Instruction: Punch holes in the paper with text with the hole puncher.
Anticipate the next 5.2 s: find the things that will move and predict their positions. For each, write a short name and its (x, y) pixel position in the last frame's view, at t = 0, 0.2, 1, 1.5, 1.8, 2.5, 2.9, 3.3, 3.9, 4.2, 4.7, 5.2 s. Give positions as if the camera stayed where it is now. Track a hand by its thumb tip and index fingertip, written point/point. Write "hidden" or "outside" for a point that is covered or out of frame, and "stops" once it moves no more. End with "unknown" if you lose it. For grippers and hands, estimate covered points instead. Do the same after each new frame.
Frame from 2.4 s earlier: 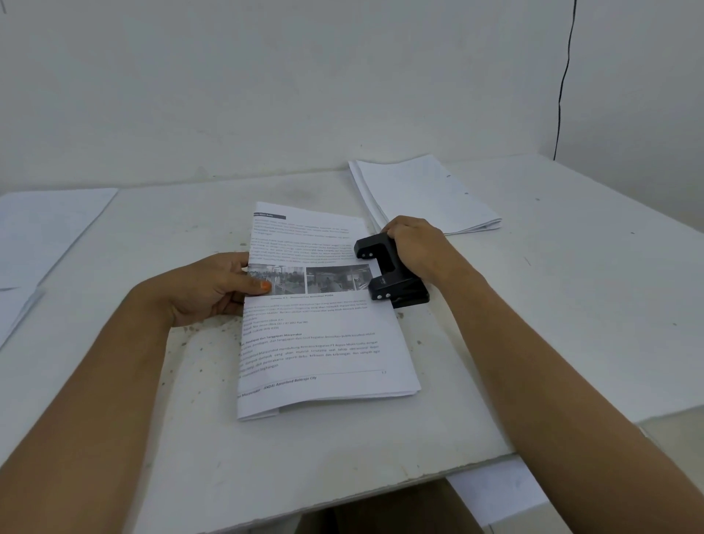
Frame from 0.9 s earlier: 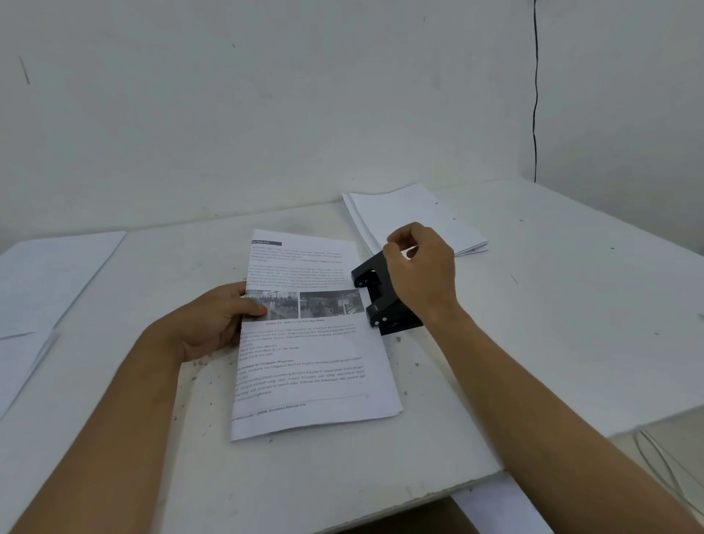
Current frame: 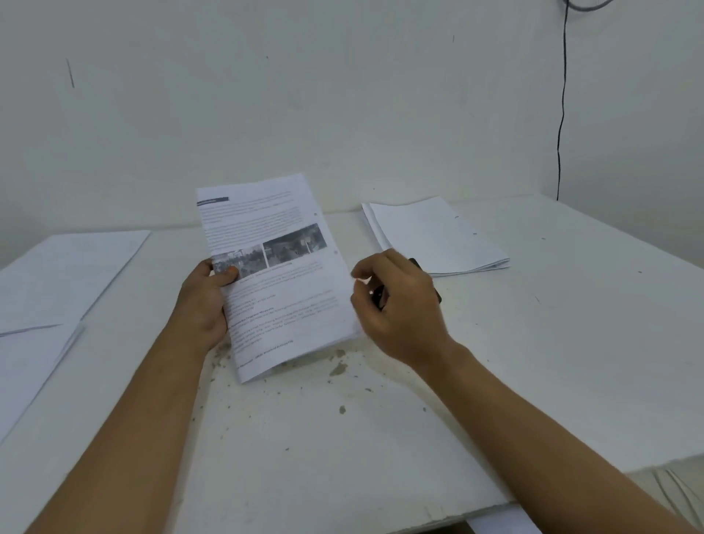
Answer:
printed sheets with text and photos: (275, 272) (256, 257) (280, 237) (334, 198) (386, 173) (441, 204) (428, 227) (428, 232) stops
left hand: (238, 268)/(239, 255) (222, 266)/(225, 254) (246, 252)/(254, 238) (308, 255)/(315, 261) (333, 226)/(344, 225) (365, 255)/(372, 253) (366, 263)/(373, 261) (367, 264)/(372, 262) (365, 264)/(371, 261) (357, 261)/(364, 259) (336, 294)/(347, 293) (248, 290)/(256, 289)
right hand: (362, 277)/(357, 274) (320, 310)/(331, 328) (340, 297)/(332, 277) (384, 260)/(382, 239) (424, 231)/(427, 211) (466, 246)/(460, 232) (455, 264)/(448, 251) (452, 253)/(479, 249) (413, 273)/(412, 256) (439, 234)/(427, 245) (377, 263)/(380, 273) (292, 301)/(288, 308)

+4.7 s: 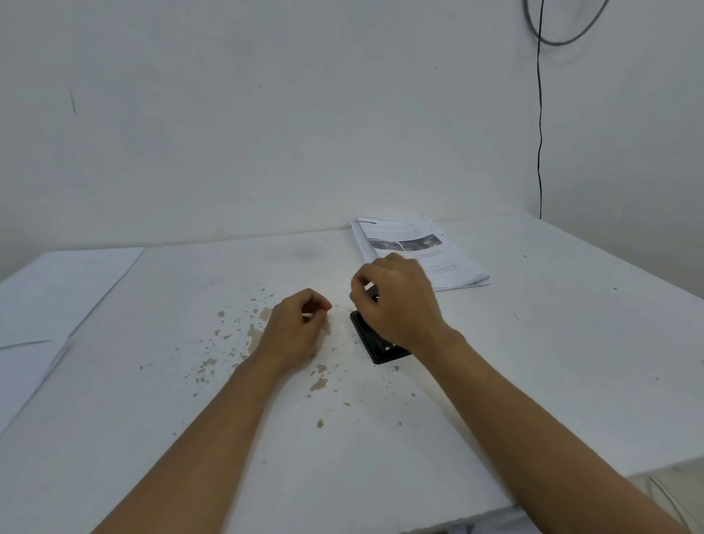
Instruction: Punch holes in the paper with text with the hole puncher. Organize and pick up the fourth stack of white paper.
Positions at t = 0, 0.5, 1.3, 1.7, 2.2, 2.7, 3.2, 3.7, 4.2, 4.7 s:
thin stack of blank white paper: (63, 291) (63, 291) (63, 291) (63, 291) (45, 287) (43, 287) (180, 271) (239, 268) (233, 253) (238, 215)
left hand: (319, 310)/(330, 309) (234, 307)/(242, 305) (168, 308)/(153, 302) (107, 320)/(79, 306) (84, 307)/(84, 285) (64, 304)/(71, 285) (200, 281)/(211, 270) (232, 279)/(223, 273) (171, 254)/(175, 253) (175, 221)/(183, 222)
right hand: (357, 281)/(360, 291) (276, 317)/(272, 324) (193, 320)/(192, 326) (194, 320)/(192, 329) (193, 319)/(191, 327) (192, 318)/(191, 325) (239, 280)/(236, 282) (269, 283)/(265, 271) (275, 251)/(272, 245) (292, 218)/(286, 215)

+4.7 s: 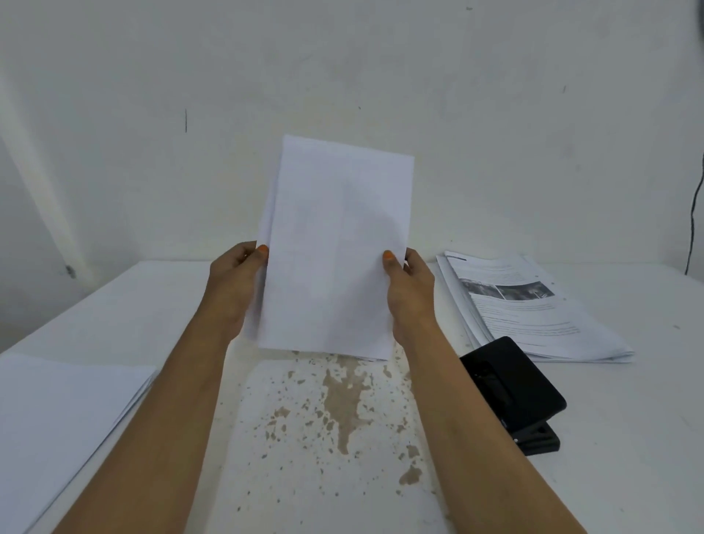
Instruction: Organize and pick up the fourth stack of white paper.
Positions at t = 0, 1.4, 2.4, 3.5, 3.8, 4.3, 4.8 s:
thin stack of blank white paper: (333, 249) (314, 235) (320, 229) (335, 253) (324, 252) (322, 266) (323, 274)
left hand: (264, 247)/(272, 248) (253, 202)/(257, 208) (267, 188)/(265, 184) (270, 259)/(253, 242) (257, 253)/(235, 234) (247, 235)/(222, 226) (220, 205)/(221, 230)
right hand: (386, 253)/(380, 250) (369, 223)/(378, 214) (368, 213)/(377, 202) (426, 230)/(431, 232) (409, 257)/(413, 249) (395, 278)/(410, 265) (416, 227)/(417, 239)

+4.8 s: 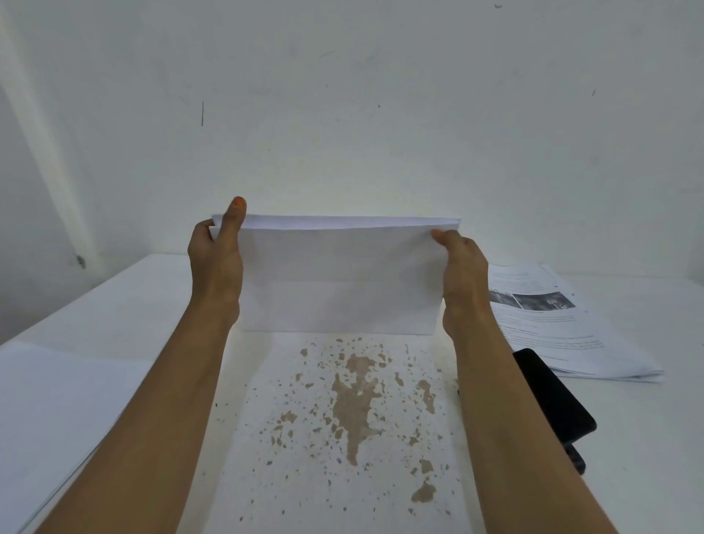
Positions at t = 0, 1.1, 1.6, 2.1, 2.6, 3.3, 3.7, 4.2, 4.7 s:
thin stack of blank white paper: (338, 275) (336, 285) (333, 289) (337, 282) (335, 252) (349, 220) (352, 225) (353, 219) (352, 232)
left hand: (235, 199)/(234, 225) (233, 205)/(226, 222) (223, 222)/(210, 223) (322, 231)/(315, 221) (304, 214)/(298, 218) (295, 233)/(289, 222) (308, 244)/(302, 225) (305, 232)/(305, 220) (312, 262)/(317, 261)
right hand: (436, 230)/(436, 243) (423, 225)/(434, 227) (425, 232)/(429, 228) (427, 217)/(434, 215) (411, 231)/(470, 204) (399, 242)/(391, 228) (401, 249)/(397, 232) (397, 249)/(395, 222) (397, 264)/(387, 245)

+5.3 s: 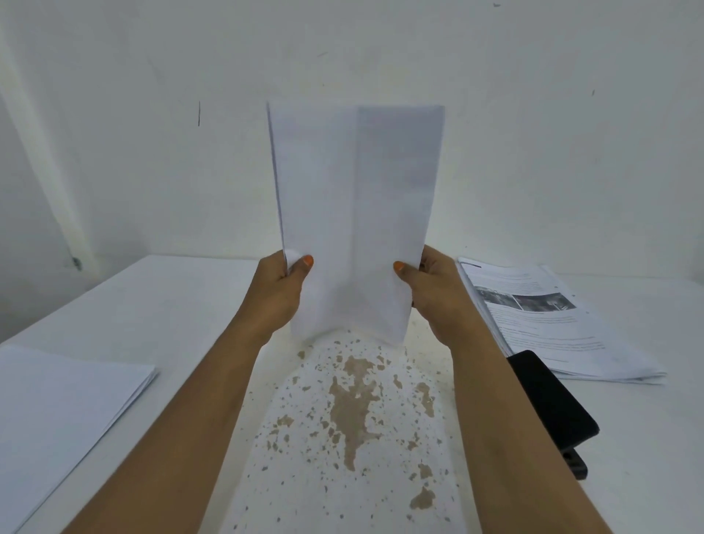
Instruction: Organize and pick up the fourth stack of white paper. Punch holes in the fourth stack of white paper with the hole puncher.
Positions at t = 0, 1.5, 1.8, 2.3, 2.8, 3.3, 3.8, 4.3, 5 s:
black hole puncher: (551, 410) (551, 410) (551, 410) (551, 410) (551, 410) (551, 410) (551, 410) (551, 410) (572, 464)
thin stack of blank white paper: (354, 224) (355, 268) (365, 287) (368, 310) (364, 314) (369, 321) (379, 327) (397, 376) (389, 405)
left hand: (308, 254)/(314, 269) (307, 268)/(318, 269) (316, 277)/(332, 283) (315, 270)/(333, 279) (319, 277)/(326, 283) (317, 297)/(333, 300) (334, 316)/(350, 312) (357, 353)/(362, 349) (352, 375)/(354, 373)
right hand: (398, 264)/(386, 245) (404, 264)/(394, 266) (416, 258)/(408, 265) (409, 271)/(404, 275) (404, 279)/(400, 283) (408, 286)/(402, 282) (423, 290)/(414, 279) (520, 320)/(516, 317) (523, 362)/(514, 352)

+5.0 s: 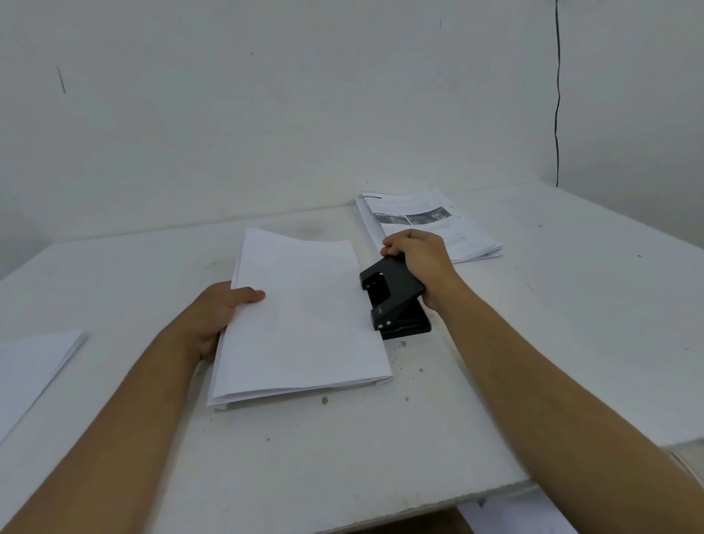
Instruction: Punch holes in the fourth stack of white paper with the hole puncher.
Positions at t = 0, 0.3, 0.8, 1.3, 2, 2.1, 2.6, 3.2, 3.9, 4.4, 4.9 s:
black hole puncher: (395, 297) (391, 294) (388, 295) stops
right hand: (393, 255)/(383, 248) (393, 251)/(386, 247) (380, 247)/(380, 247) (380, 263)/(370, 252) (382, 256)/(372, 251) (382, 255)/(372, 250) (381, 256)/(373, 251) (380, 255)/(372, 250) (348, 230)/(359, 245) (374, 250)/(370, 264) (380, 252)/(371, 264)

